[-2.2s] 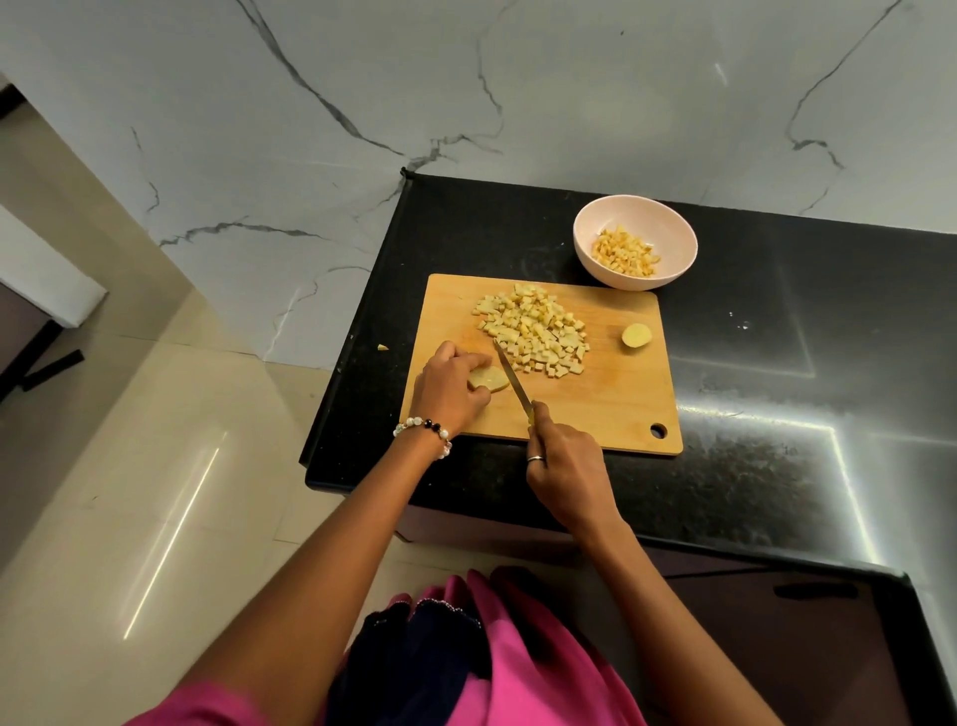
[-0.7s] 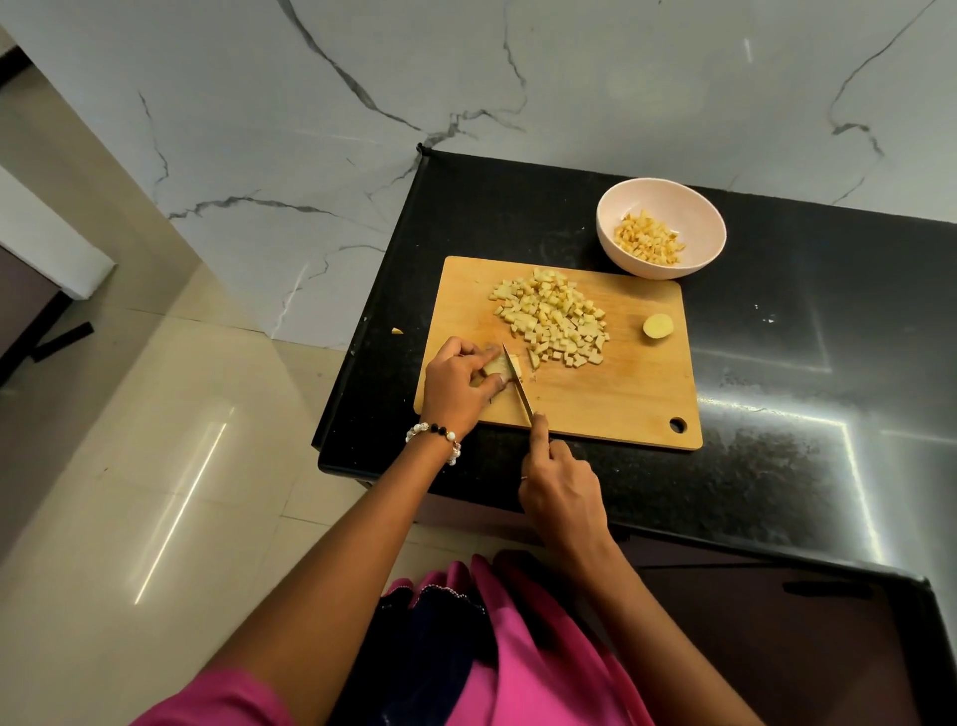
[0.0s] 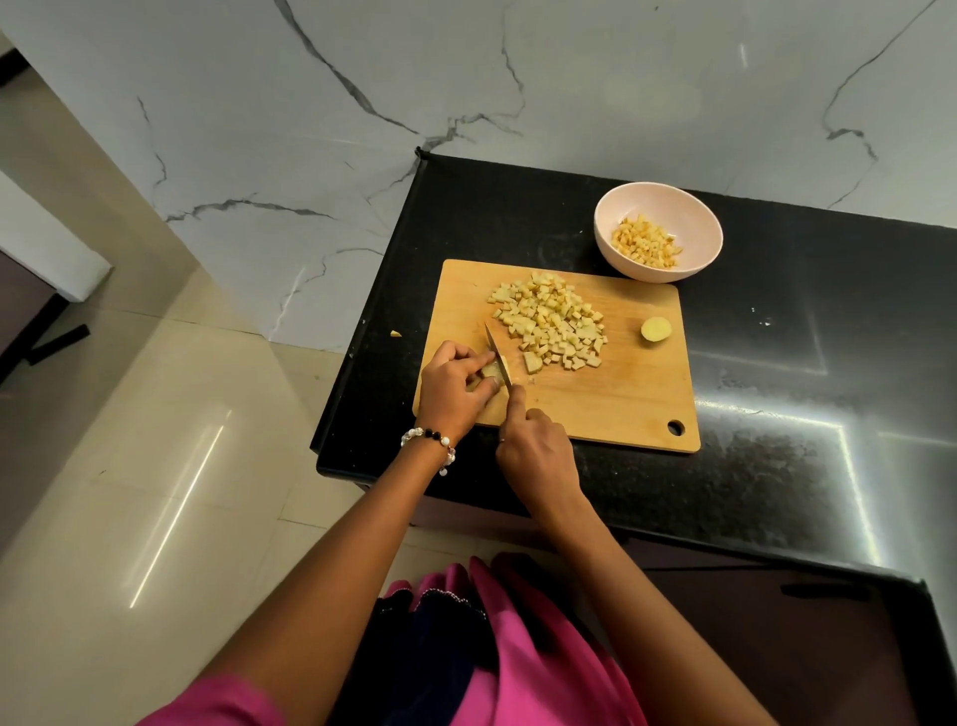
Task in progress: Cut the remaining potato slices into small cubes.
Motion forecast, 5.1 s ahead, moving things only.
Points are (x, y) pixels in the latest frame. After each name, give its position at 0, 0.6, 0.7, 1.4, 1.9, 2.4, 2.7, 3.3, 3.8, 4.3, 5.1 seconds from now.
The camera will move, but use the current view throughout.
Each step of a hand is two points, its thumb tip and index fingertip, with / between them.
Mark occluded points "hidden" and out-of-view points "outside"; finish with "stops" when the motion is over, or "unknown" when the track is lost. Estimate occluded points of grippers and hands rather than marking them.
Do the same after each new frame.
yellow-handled knife: (504, 368) (527, 372) (517, 376) (506, 393) (511, 381) (511, 383) (509, 385) (522, 383) (526, 355) (576, 347) (711, 315)
left hand: (498, 378)/(488, 349) (497, 381)/(491, 345) (491, 379)/(485, 345) (493, 377)/(478, 354) (492, 376)/(480, 356) (492, 374)/(482, 362) (491, 375)/(483, 364) (480, 367)/(475, 353) (453, 361)/(463, 342) (491, 365)/(517, 321) (671, 336)/(656, 309)
right hand: (520, 436)/(524, 391) (538, 423)/(546, 382) (527, 423)/(535, 385) (531, 490)/(532, 433) (532, 427)/(531, 391) (537, 432)/(534, 393) (537, 442)/(535, 403) (549, 442)/(546, 403) (556, 396)/(548, 347) (611, 388)/(591, 349) (718, 349)/(699, 356)

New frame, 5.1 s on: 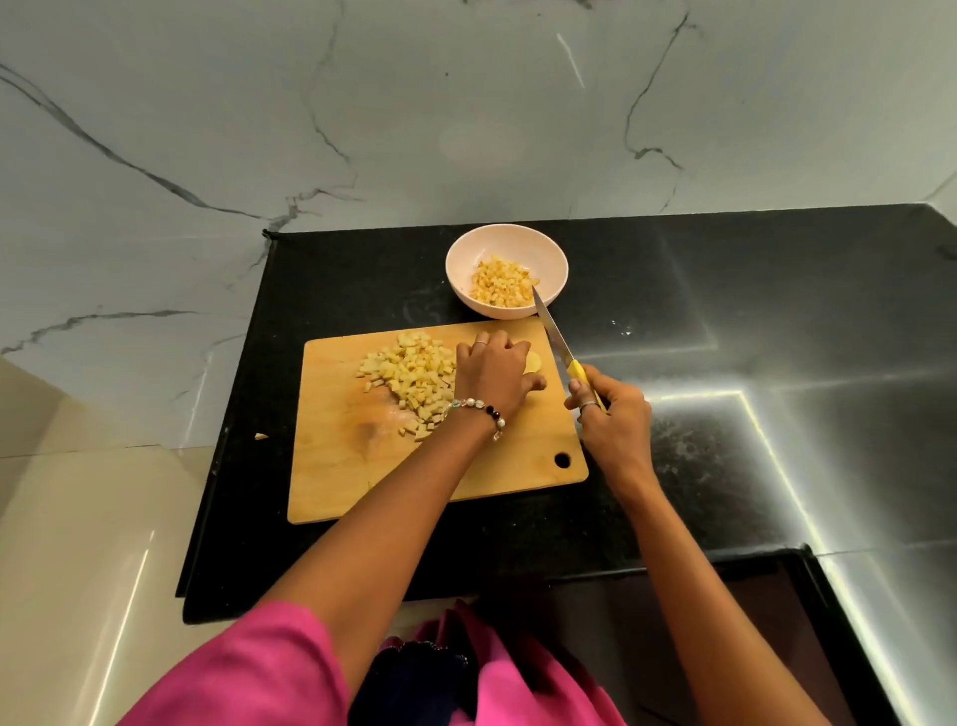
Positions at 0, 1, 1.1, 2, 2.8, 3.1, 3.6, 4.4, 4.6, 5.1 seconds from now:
yellow-handled knife: (562, 347) (393, 439) (387, 454) (387, 473) (381, 466) (376, 464) (382, 475) (368, 465) (361, 461) (369, 471)
round potato piece: (529, 362) (354, 449) (352, 451) (359, 450) (356, 452) (356, 450) (358, 449) (354, 453) stops
left hand: (540, 371)/(523, 345) (370, 455)/(349, 417) (368, 460)/(349, 425) (374, 456)/(359, 432) (370, 458)/(354, 431) (369, 455)/(354, 428) (370, 455)/(354, 431) (364, 456)/(348, 433) stops
right hand: (577, 378)/(562, 389) (416, 475)/(419, 435) (408, 493)/(410, 445) (420, 552)/(411, 483) (405, 505)/(402, 451) (403, 506)/(399, 452) (423, 558)/(412, 496) (401, 521)/(393, 458) (392, 522)/(384, 462) (396, 528)/(389, 464)

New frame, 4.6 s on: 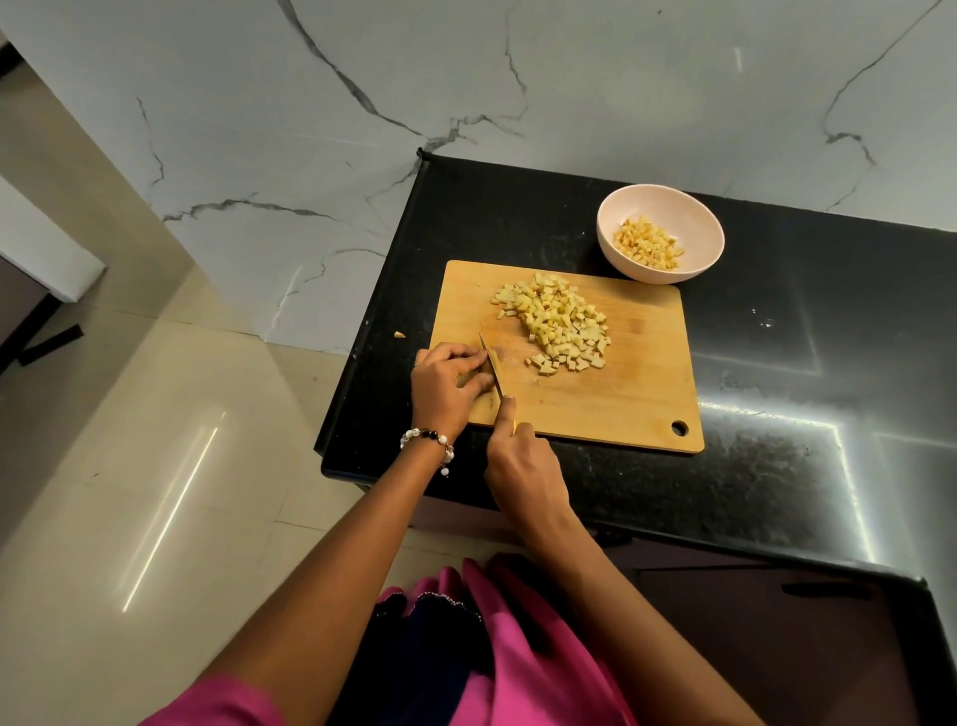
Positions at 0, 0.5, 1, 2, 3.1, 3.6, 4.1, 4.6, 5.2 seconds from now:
yellow-handled knife: (496, 376) (505, 386) (489, 370) (534, 372) (517, 382) (505, 369) (506, 380) (499, 370) (500, 387)
round potato piece: (484, 368) (482, 371) (483, 366) (502, 360) (496, 360) (491, 358) (489, 362) stops
right hand: (514, 438)/(517, 382) (520, 442)/(524, 384) (510, 437)/(509, 386) (550, 410)/(552, 372) (543, 465)/(542, 409) (525, 418)/(527, 365) (539, 468)/(535, 410) (521, 419)/(519, 365) (524, 446)/(522, 389)

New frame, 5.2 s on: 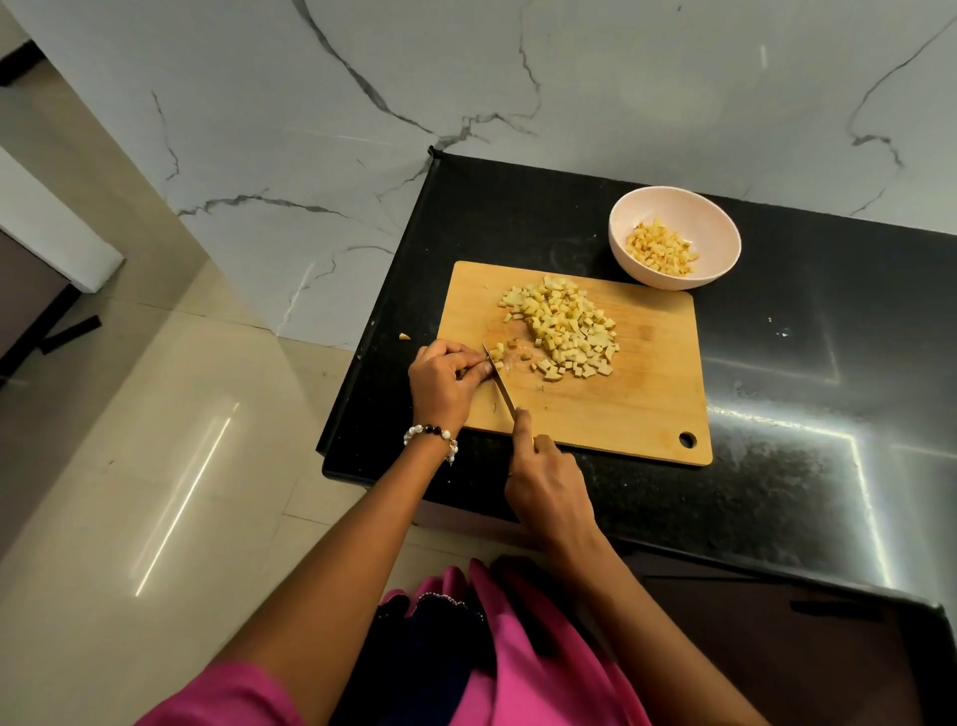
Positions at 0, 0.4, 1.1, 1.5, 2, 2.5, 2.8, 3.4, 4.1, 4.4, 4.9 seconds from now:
yellow-handled knife: (504, 392) (508, 372) (492, 383) (514, 377) (503, 363) (564, 357) (589, 361) (665, 350) (639, 337) (654, 342) (705, 345)
wooden cutting board: (571, 359) (571, 359) (571, 359) (571, 359) (571, 359) (571, 359) (571, 359) (571, 359) (572, 357) (573, 358) (625, 339)
pile of potato cubes: (565, 326) (565, 326) (565, 326) (565, 326) (565, 326) (565, 326) (565, 326) (565, 326) (565, 326) (574, 327) (618, 301)
left hand: (490, 366)/(480, 356) (482, 369)/(470, 351) (480, 365)/(471, 355) (457, 352)/(461, 340) (433, 363)/(446, 331) (474, 354)/(495, 317) (519, 363)/(585, 333) (499, 318)/(508, 299) (489, 317)/(432, 308) (459, 294)/(436, 320) (473, 259)/(460, 288)
right hand: (527, 453)/(526, 395) (526, 421)/(527, 370) (518, 461)/(514, 407) (534, 425)/(539, 372) (514, 417)/(520, 363) (596, 409)/(582, 356) (636, 412)/(611, 369) (672, 381)/(682, 372) (658, 372)/(658, 366) (675, 379)/(671, 372) (763, 383)/(750, 360)

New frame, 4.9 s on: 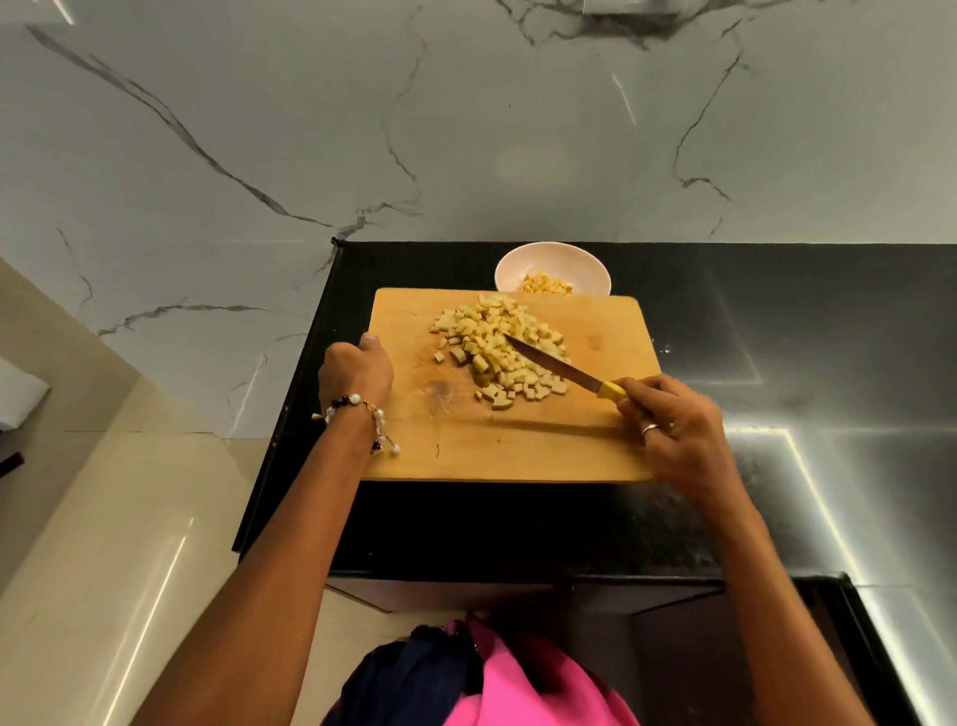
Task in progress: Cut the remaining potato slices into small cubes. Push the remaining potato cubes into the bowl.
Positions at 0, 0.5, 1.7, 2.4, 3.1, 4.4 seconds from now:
yellow-handled knife: (576, 374) (590, 363) (596, 272) (601, 340) (613, 300) (594, 286)
wooden cutting board: (511, 382) (512, 355) (522, 340) (533, 334) (501, 325) (524, 333)
pile of potato cubes: (498, 349) (500, 319) (506, 307) (516, 301) (482, 285) (504, 298)
left hand: (362, 333)/(359, 361) (367, 301)/(362, 324) (400, 279)/(396, 298) (412, 279)/(409, 295) (376, 274)/(376, 292) (403, 274)/(407, 291)
right hand: (628, 400)/(616, 381) (652, 379)/(617, 352) (648, 291)/(627, 268) (664, 354)/(627, 331) (675, 308)/(643, 291) (639, 295)/(622, 276)

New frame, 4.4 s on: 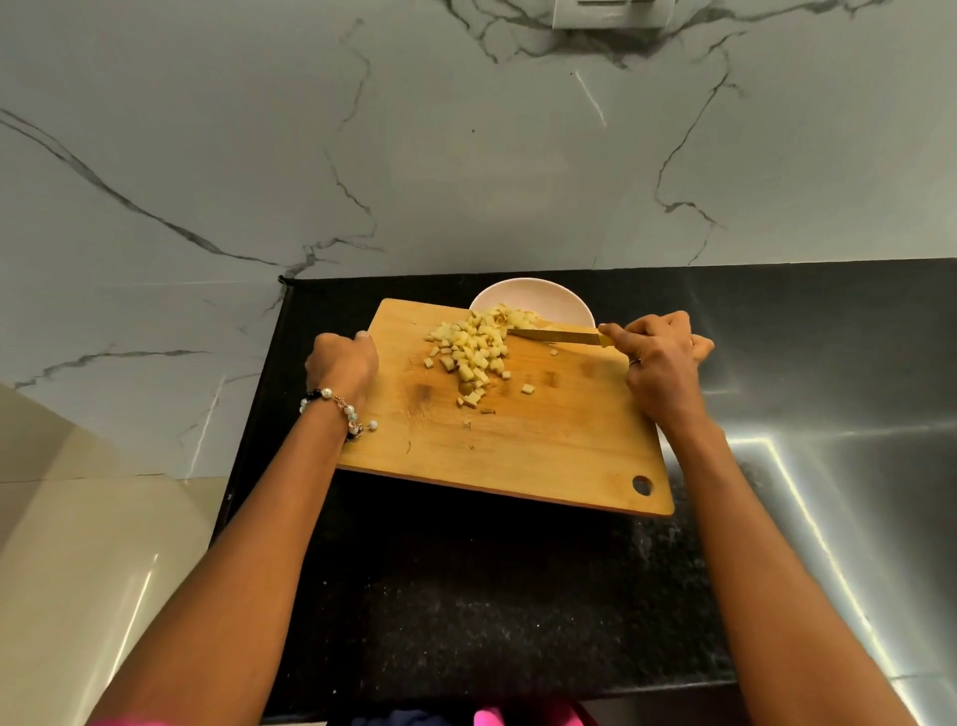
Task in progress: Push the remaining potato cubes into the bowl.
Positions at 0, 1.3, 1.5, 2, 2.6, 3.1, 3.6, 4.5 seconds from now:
yellow-handled knife: (577, 337) (583, 320) (550, 380) (572, 375) (571, 336) (592, 361) (587, 314) (557, 325)
wooden cutting board: (502, 400) (518, 393) (522, 385) (544, 394) (543, 394) (541, 389) (536, 402) (564, 404)
pile of potato cubes: (477, 347) (484, 344) (492, 337) (516, 338) (515, 325) (509, 323) (490, 330) (533, 309)
left hand: (358, 333)/(364, 353) (372, 334)/(367, 347) (381, 336)/(372, 346) (406, 331)/(405, 347) (407, 327)/(407, 344) (401, 323)/(399, 341) (396, 329)/(394, 346) (428, 328)/(428, 347)
right hand: (629, 347)/(608, 326) (640, 332)/(619, 308) (618, 384)/(580, 358) (634, 391)/(603, 362) (619, 342)/(598, 321) (651, 365)/(624, 345) (634, 319)/(618, 301) (603, 331)/(591, 312)

